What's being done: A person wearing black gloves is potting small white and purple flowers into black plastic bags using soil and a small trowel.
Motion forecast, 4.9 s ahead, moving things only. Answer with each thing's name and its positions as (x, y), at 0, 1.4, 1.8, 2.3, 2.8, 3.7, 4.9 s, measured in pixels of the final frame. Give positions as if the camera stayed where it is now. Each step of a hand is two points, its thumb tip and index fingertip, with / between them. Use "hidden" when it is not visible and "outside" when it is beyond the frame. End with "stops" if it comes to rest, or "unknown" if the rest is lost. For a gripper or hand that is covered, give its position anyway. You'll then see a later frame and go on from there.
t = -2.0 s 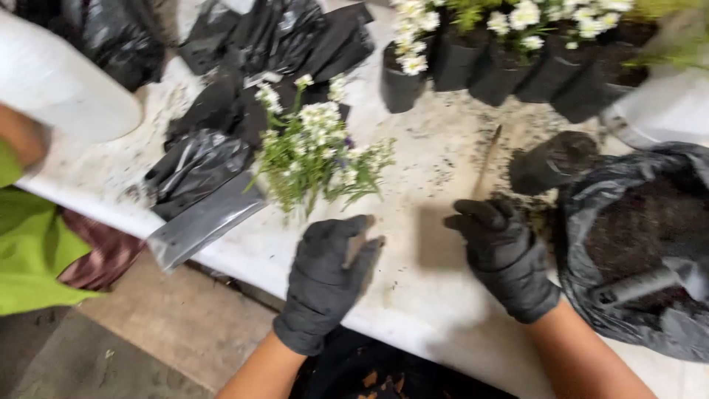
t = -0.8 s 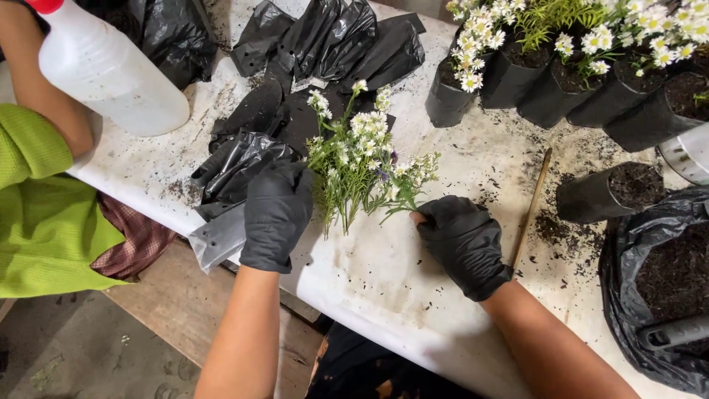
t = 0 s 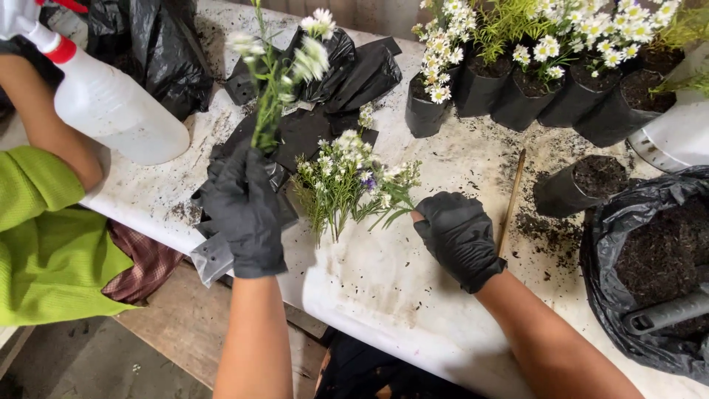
white daisy sprig: (277, 72) (635, 97) (644, 118) (653, 123) (647, 133) (631, 134) (632, 130)
thin wooden stick: (511, 204) (511, 204) (514, 223) outside outside outside outside
left hand: (268, 150)/(267, 145) (689, 134)/(684, 95) (667, 149)/(647, 116) (662, 152)/(650, 99) (619, 183)/(571, 162) (591, 177)/(565, 171) (603, 165)/(613, 116)
right hand: (408, 216)/(424, 217) (698, 191)/outside (515, 249)/(518, 224) outside outside outside outside

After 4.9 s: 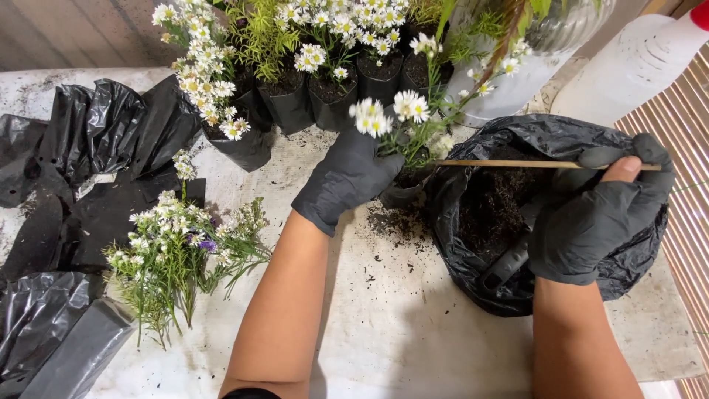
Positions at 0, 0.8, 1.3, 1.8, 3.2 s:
white daisy sprig: (413, 114) (420, 126) (413, 120) (402, 103) (221, 72)
small soil-filled black bag: (407, 185) (407, 185) (401, 181) (400, 177) (277, 139)
thin wooden stick: (546, 164) (532, 160) (546, 149) (540, 148) (524, 157)
left hand: (402, 155)/(395, 105) (407, 160)/(410, 119) (382, 187)/(384, 155) (424, 191)/(398, 157) (333, 196)/(289, 174)
right hand: (635, 163)/(636, 147) (603, 158)/(610, 149) (633, 156)/(644, 144) (628, 159)/(645, 144) (603, 166)/(611, 160)

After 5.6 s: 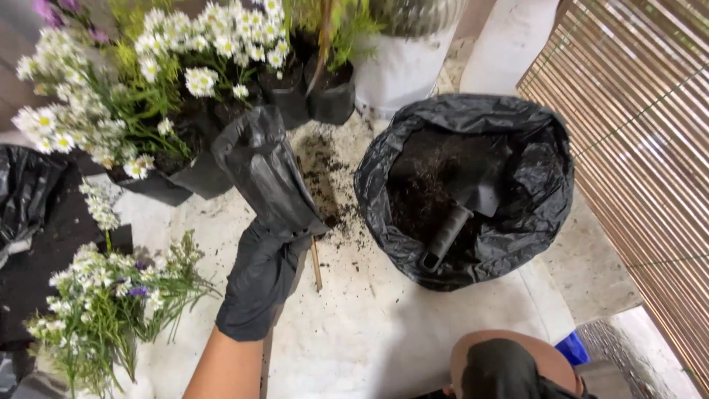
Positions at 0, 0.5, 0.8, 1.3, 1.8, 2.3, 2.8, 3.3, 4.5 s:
empty black planting bag: (269, 172) (290, 192) (291, 200) (277, 174) (283, 199) (292, 181) (278, 185) (282, 204) (294, 194)
left hand: (294, 227)/(296, 204) (268, 220)/(261, 207) (251, 220)/(240, 200) (286, 236)/(227, 205) (288, 233)/(272, 231) (292, 224)/(277, 227) (293, 220)/(282, 208) (310, 229)/(305, 212) (287, 222)/(263, 211)

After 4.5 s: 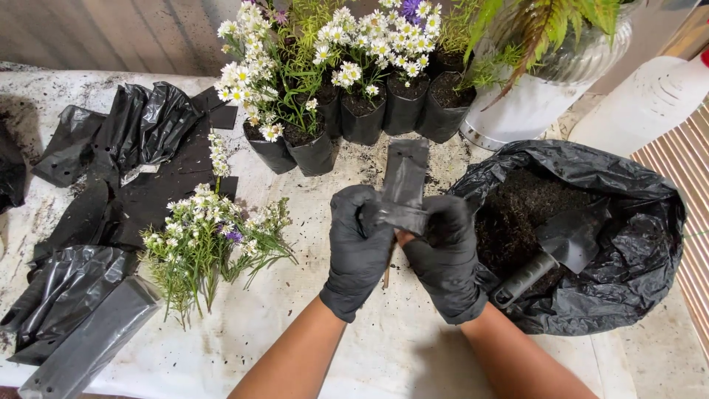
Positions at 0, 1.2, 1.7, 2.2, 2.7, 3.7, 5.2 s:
empty black planting bag: (404, 186) (404, 186) (404, 186) (415, 197) (398, 190) (404, 190) (438, 191)
small black trowel: (554, 253) (554, 253) (554, 253) (554, 253) (554, 253) (554, 253) outside
left hand: (385, 209)/(369, 193) (375, 200)/(354, 206) (407, 220)/(389, 221) (401, 213)/(383, 216) (380, 201)/(360, 205) (391, 207)/(366, 200) (553, 277)/(562, 273)
right hand: (405, 222)/(431, 206) (426, 208)/(448, 212) (427, 215)/(435, 217) (437, 214)/(442, 214) (414, 210)/(431, 212) (418, 215)/(441, 205) outside

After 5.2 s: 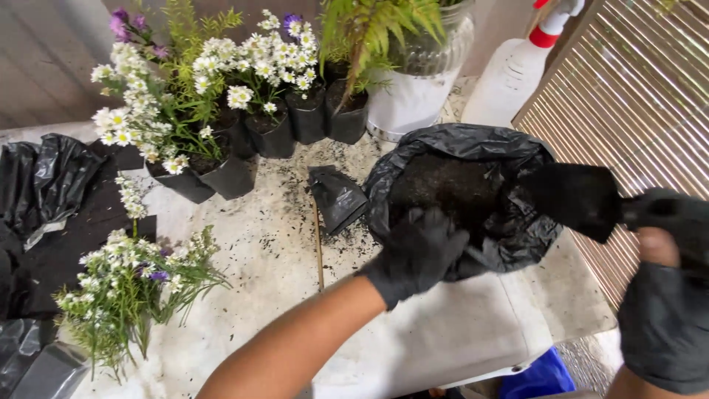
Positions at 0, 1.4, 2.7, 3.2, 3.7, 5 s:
small black trowel: (615, 208) (575, 224) (651, 206) (593, 188) (574, 190) (566, 191)
large black bag of soil: (465, 202) (467, 178) (472, 199) (452, 214) (453, 204) (453, 204)
left hand: (453, 243)/(460, 238) (420, 125)/(405, 113) (478, 227)/(472, 146) (422, 277)/(416, 174) (460, 224)/(482, 191) (438, 184)/(447, 181)
right hand: (644, 222)/(650, 203) (532, 154)/(555, 151) outside/(708, 218) (616, 149)/(614, 172) (599, 161)/(591, 179) (599, 158)/(588, 176)

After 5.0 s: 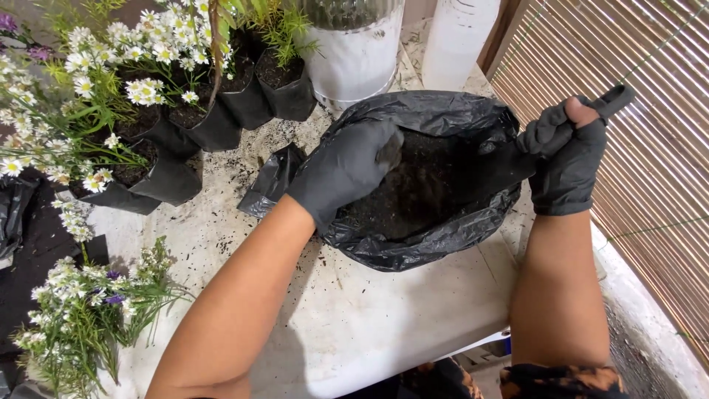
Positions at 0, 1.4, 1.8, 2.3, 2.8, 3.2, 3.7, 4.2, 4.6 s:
left hand: (388, 162)/(397, 157) (419, 184)/(419, 142) (409, 148)/(412, 133) (403, 144)/(406, 135) (406, 146)/(411, 139) (405, 141)/(417, 144) (421, 216)/(433, 162) (400, 158)/(445, 121) (428, 198)/(450, 164)

